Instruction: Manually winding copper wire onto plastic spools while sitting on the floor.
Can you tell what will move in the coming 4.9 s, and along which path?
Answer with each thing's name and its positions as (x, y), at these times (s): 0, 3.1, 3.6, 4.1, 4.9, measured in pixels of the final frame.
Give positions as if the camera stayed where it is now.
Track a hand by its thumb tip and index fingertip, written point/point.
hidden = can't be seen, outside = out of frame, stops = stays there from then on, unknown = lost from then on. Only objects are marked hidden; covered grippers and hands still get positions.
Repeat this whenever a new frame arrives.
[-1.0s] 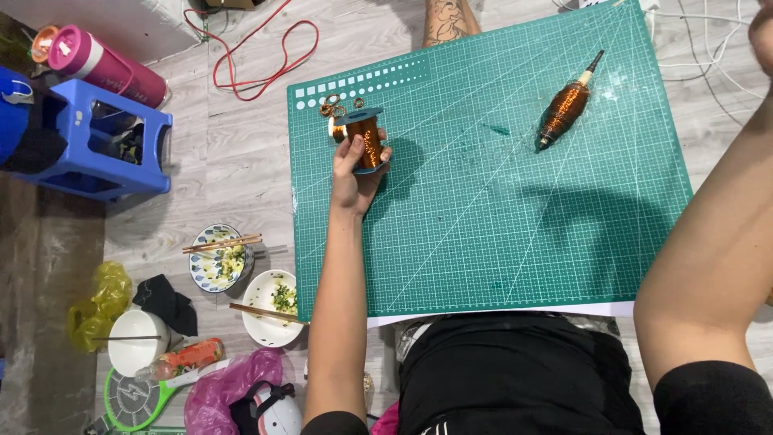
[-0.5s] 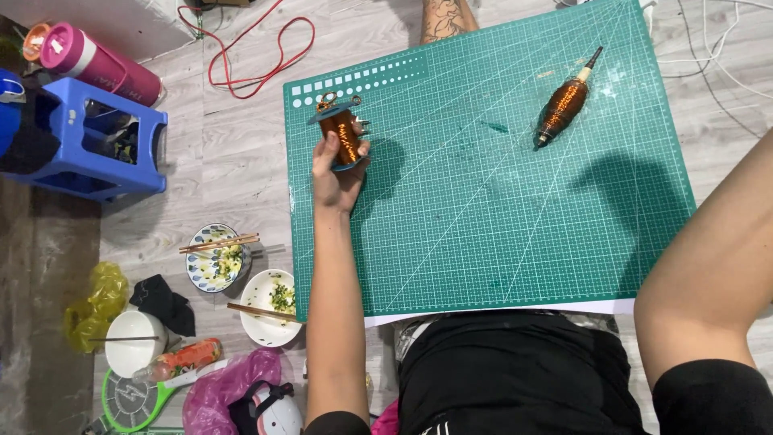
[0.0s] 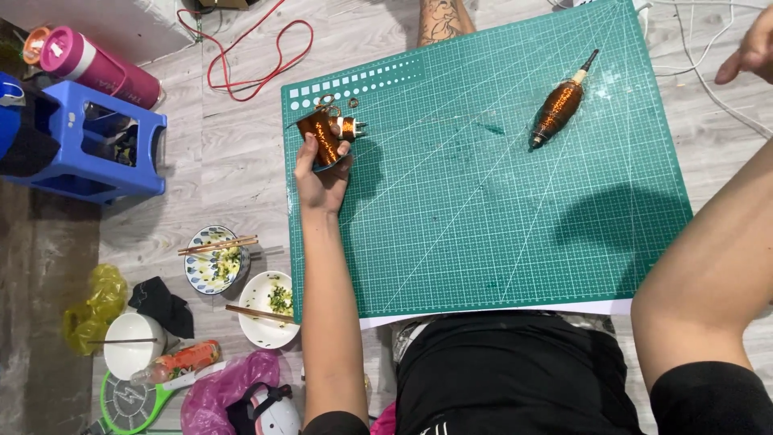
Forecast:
blue plastic spool of copper wire: (322, 139) (335, 139) (338, 141) (336, 140) (308, 153)
left hand: (311, 136)/(323, 118) (324, 133)/(337, 122) (326, 132)/(342, 128) (324, 133)/(340, 128) (306, 154)/(314, 128)

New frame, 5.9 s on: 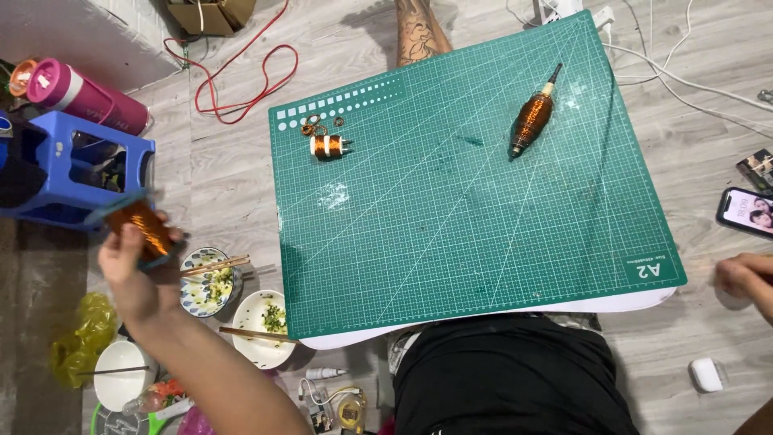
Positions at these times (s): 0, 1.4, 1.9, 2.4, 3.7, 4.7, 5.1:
blue plastic spool of copper wire: (141, 231) (444, 225) (507, 296) (466, 222) (472, 233) (458, 233) (475, 264)
left hand: (134, 226)/(136, 205) (446, 243)/(436, 215) (488, 290)/(500, 262) (449, 229)/(462, 198) (461, 240)/(459, 230) (450, 257)/(446, 228) (474, 274)/(457, 255)
right hand: (716, 266)/(702, 280) (508, 254)/(491, 248) (518, 229)/(506, 227) (507, 302)/(495, 287) (495, 286)/(486, 289) (505, 289)/(492, 286) (508, 231)/(490, 221)

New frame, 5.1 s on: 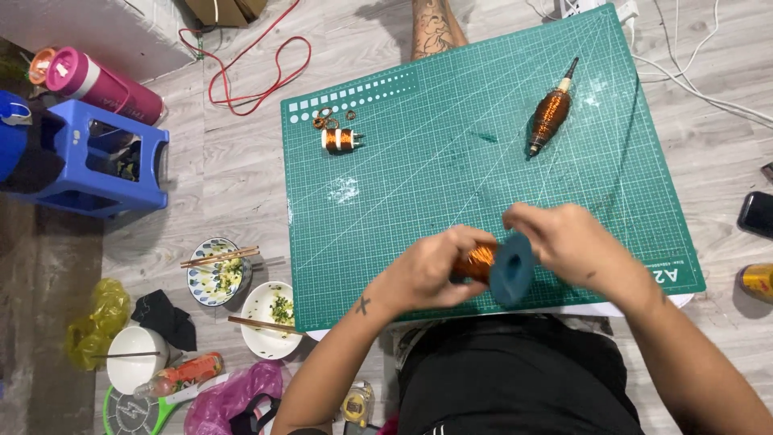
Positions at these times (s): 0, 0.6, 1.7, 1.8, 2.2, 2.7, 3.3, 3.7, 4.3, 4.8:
blue plastic spool of copper wire: (487, 263) (493, 243) (453, 198) (454, 203) (445, 205) (443, 211) (441, 193) (464, 282) (470, 219) (453, 191)
left hand: (485, 273)/(469, 254) (485, 243)/(488, 227) (475, 208)/(456, 183) (470, 211)/(430, 175) (452, 221)/(446, 173) (450, 216)/(440, 185) (441, 186)/(421, 187) (455, 263)/(457, 243) (465, 228)/(447, 203) (452, 198)/(424, 185)
right hand: (522, 231)/(503, 219) (529, 251)/(519, 238) (497, 246)/(487, 245) (493, 249)/(486, 249) (482, 260)/(482, 270) (482, 264)/(482, 270) (480, 269)/(474, 274) (513, 248)/(499, 250) (515, 254)/(512, 259) (508, 238)/(500, 242)

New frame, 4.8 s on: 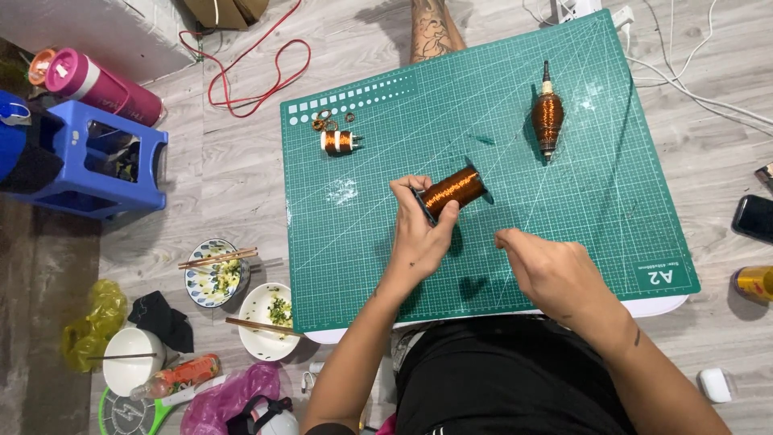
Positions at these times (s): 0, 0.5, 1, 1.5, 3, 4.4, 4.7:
blue plastic spool of copper wire: (454, 192) (461, 208) (477, 222) (473, 193) (423, 188) (434, 189) (428, 186)
left hand: (453, 200)/(425, 186) (449, 201)/(442, 207) (474, 242)/(482, 204) (475, 204)/(482, 185) (450, 189)/(443, 182) (462, 192)/(458, 183) (455, 186)/(448, 177)
right hand: (508, 239)/(500, 244) (507, 230)/(499, 230) (511, 222)/(499, 219) (503, 193)/(499, 193) (475, 185)/(468, 181) (468, 198)/(465, 199) (470, 198)/(475, 198)

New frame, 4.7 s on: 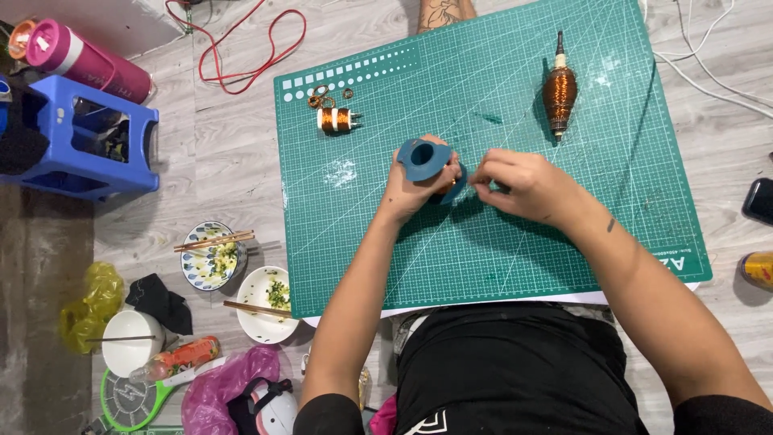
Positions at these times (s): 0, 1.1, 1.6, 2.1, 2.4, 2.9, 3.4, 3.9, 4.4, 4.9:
blue plastic spool of copper wire: (432, 169) (401, 157) (419, 165) (429, 172) (430, 172) (429, 172) (434, 171) (444, 171) (441, 173) (437, 175)
left hand: (461, 169)/(453, 160) (428, 152)/(417, 148) (449, 164)/(438, 157) (458, 175)/(451, 169) (460, 179)/(453, 170) (457, 174)/(450, 164) (461, 171)/(443, 155) (466, 179)/(459, 153) (464, 176)/(460, 155) (465, 175)/(457, 160)
right hand: (477, 182)/(482, 182) (500, 141)/(501, 141) (497, 152)/(488, 133) (469, 171)/(466, 165) (472, 169)/(468, 166) (469, 172)/(469, 168) (475, 162)/(476, 160) (476, 161)/(476, 158) (468, 167)/(466, 164) (466, 173)/(466, 168)

